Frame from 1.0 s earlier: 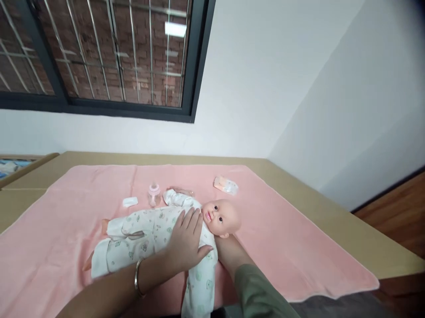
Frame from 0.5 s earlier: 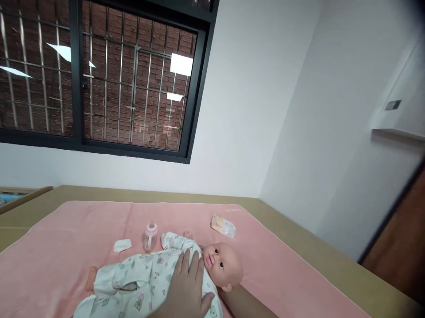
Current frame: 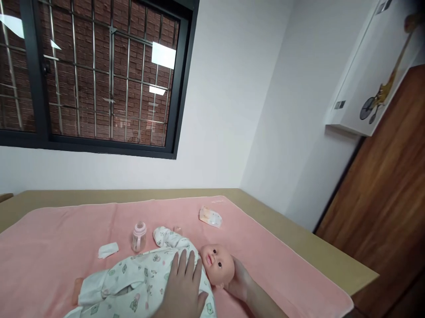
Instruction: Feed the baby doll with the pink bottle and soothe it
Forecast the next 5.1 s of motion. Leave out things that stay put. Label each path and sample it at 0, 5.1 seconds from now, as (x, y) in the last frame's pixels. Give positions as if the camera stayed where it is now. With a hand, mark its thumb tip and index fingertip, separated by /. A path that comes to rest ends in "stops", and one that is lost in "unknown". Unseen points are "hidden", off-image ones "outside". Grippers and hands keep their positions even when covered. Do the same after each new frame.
baby doll in white printed onesie: (156, 278) (170, 303)
left hand: (206, 294)/(201, 260) outside
right hand: (220, 252)/(206, 256) outside

